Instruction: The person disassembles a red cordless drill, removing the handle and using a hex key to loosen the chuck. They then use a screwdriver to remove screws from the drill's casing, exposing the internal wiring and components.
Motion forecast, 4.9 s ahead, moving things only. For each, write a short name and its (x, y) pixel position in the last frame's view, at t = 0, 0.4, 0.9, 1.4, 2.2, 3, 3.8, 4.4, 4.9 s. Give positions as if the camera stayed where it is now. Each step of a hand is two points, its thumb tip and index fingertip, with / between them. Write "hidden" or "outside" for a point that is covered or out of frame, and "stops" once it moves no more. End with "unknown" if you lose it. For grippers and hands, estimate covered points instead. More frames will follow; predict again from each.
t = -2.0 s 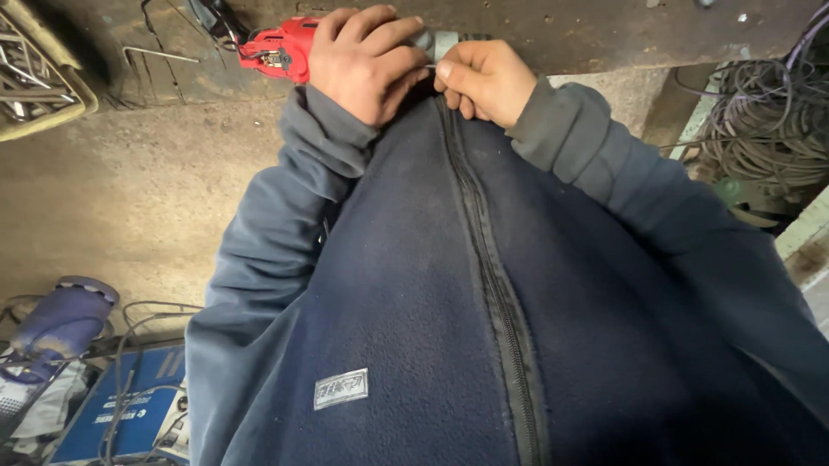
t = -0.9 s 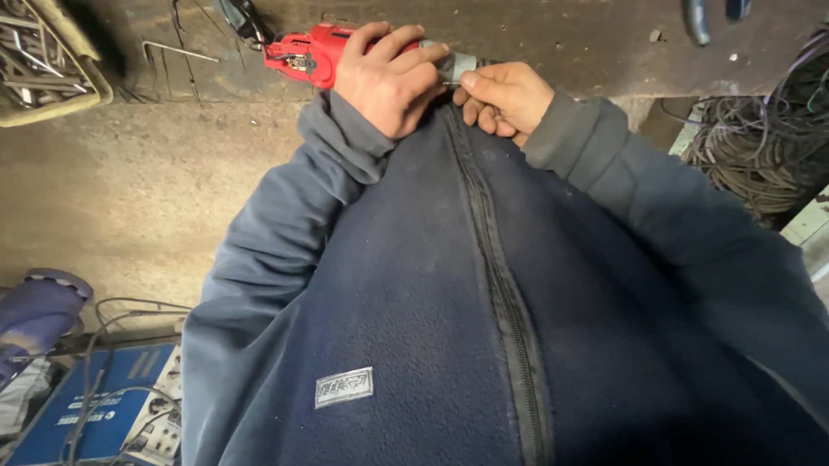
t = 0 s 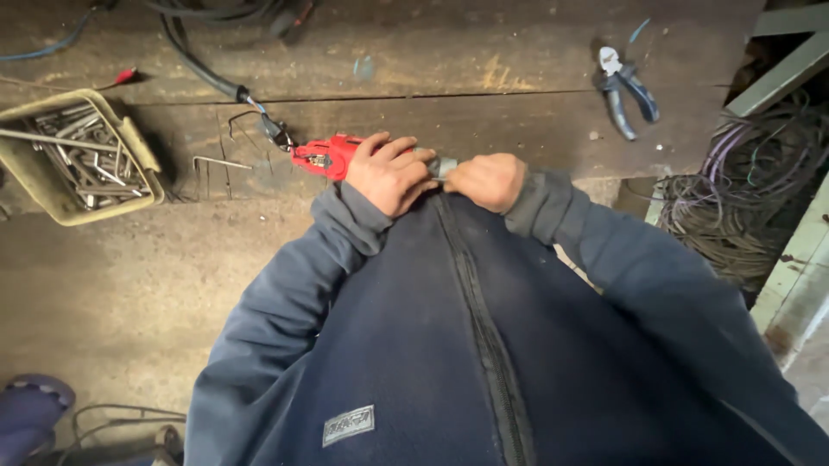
right hand: (452, 182)/(453, 174) (467, 165)/(462, 188) (452, 189)/(455, 180) (462, 160)/(462, 179) (455, 187)/(457, 180) (453, 199)/(455, 204) (458, 179)/(461, 199) (455, 192)/(457, 175) (449, 187)/(450, 178)

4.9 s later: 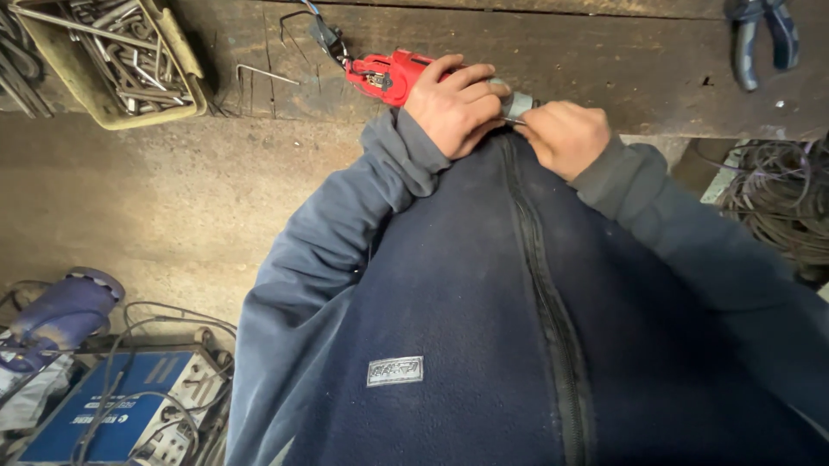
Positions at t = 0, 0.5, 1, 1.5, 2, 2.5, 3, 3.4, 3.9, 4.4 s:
right hand: (519, 129)/(523, 119) (534, 105)/(532, 141) (523, 125)/(532, 117) (533, 124)/(526, 145) (531, 117)/(538, 116) (529, 125)/(533, 126) (521, 128)/(532, 122) (522, 141)/(535, 118) (531, 122)/(525, 112) (519, 133)/(531, 121)

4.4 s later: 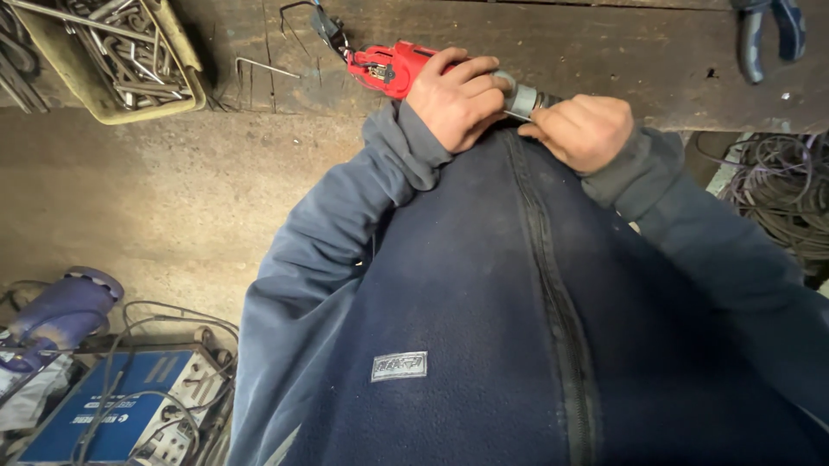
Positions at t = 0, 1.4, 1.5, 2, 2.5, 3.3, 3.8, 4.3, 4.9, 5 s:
red power drill: (452, 83) (453, 83) (454, 84) (467, 85) (477, 94) (359, 88) (359, 88) (359, 88) (482, 68) (493, 80)
small silver hex key: (519, 116) (523, 113) (524, 115) (514, 113) (530, 118) (529, 74) (483, 80) (528, 92) (576, 104) (569, 107)
left hand: (499, 112)/(498, 97) (499, 112)/(496, 99) (499, 111)/(497, 99) (495, 122)/(500, 101) (504, 120)/(509, 104) (130, 191)/(129, 186) unknown
right hand: (523, 127)/(535, 115) (532, 118)/(540, 109) (529, 121)/(537, 110) (525, 118)/(535, 103) (550, 124)/(568, 116) (490, 106)/(489, 95) (354, 131)/(354, 112) (429, 114)/(436, 109) (604, 108)/(592, 113) (621, 110)/(606, 114)

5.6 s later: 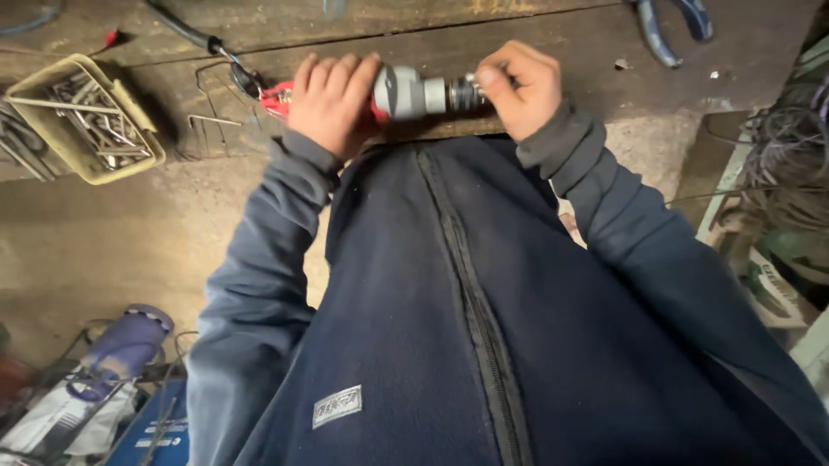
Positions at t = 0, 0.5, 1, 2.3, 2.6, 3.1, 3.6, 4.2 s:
red power drill: (373, 96) (370, 107) (365, 113) (301, 114) (295, 122) (297, 135) (288, 148) (320, 142)
small silver hex key: (482, 85) outside (440, 62) stops
left hand: (376, 124)/(373, 58) (365, 142)/(374, 111) (361, 163)/(365, 144) (309, 142)/(274, 93) (309, 148)/(288, 94) (312, 162)/(281, 97) (254, 172)/(268, 100) (263, 162)/(280, 140)
right hand: (480, 71)/(483, 75) (503, 21)/(531, 10) (380, 157)/(362, 69) (308, 164)/(296, 85) (300, 172)/(282, 92) (308, 174)/(287, 103) (315, 179)/(293, 110) (357, 170)/(343, 107)

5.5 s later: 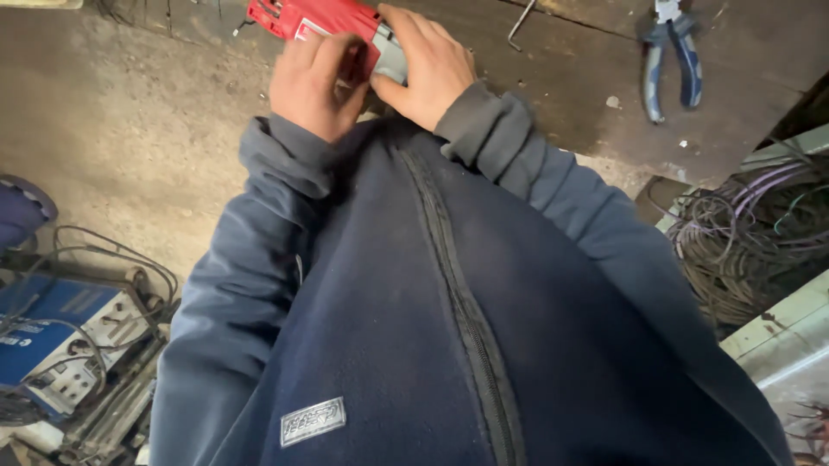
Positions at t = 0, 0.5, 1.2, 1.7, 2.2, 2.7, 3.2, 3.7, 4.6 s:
red power drill: (363, 39) (353, 47) (325, 49) (331, 40) (332, 32) (346, 33) (362, 38) (362, 44) (362, 47)
left hand: (364, 84)/(351, 36) (342, 90)/(360, 4) (330, 94)/(327, 14) (327, 62)/(333, 3) (335, 78)/outside (349, 88)/outside (361, 74)/outside (358, 78)/outside (356, 100)/(359, 5)
right hand: (378, 80)/(386, 6) (366, 98)/(379, 6) (357, 91)/(361, 8) (350, 94)/(368, 4) (350, 83)/outside (359, 60)/(368, 32) (393, 51)/(391, 51) (389, 63)/(383, 58) (407, 61)/(403, 55)

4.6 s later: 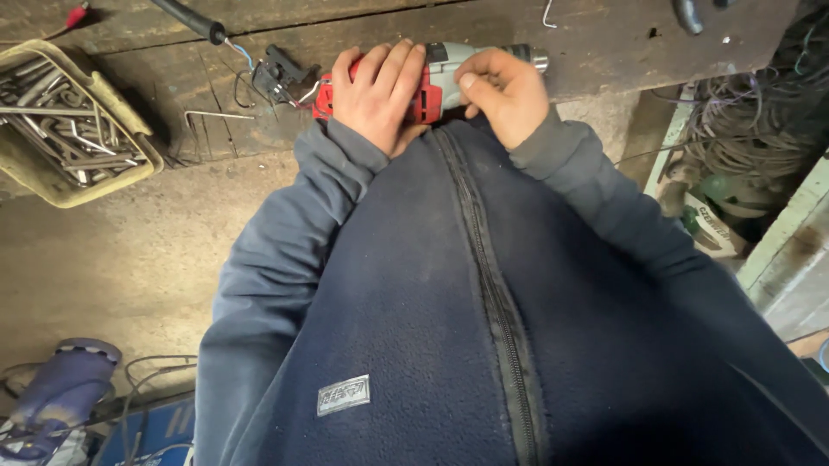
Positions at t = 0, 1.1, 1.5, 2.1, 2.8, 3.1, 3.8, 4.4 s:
red power drill: (425, 83) hidden hidden (394, 53) (390, 83) (394, 112) (407, 135) (394, 120)

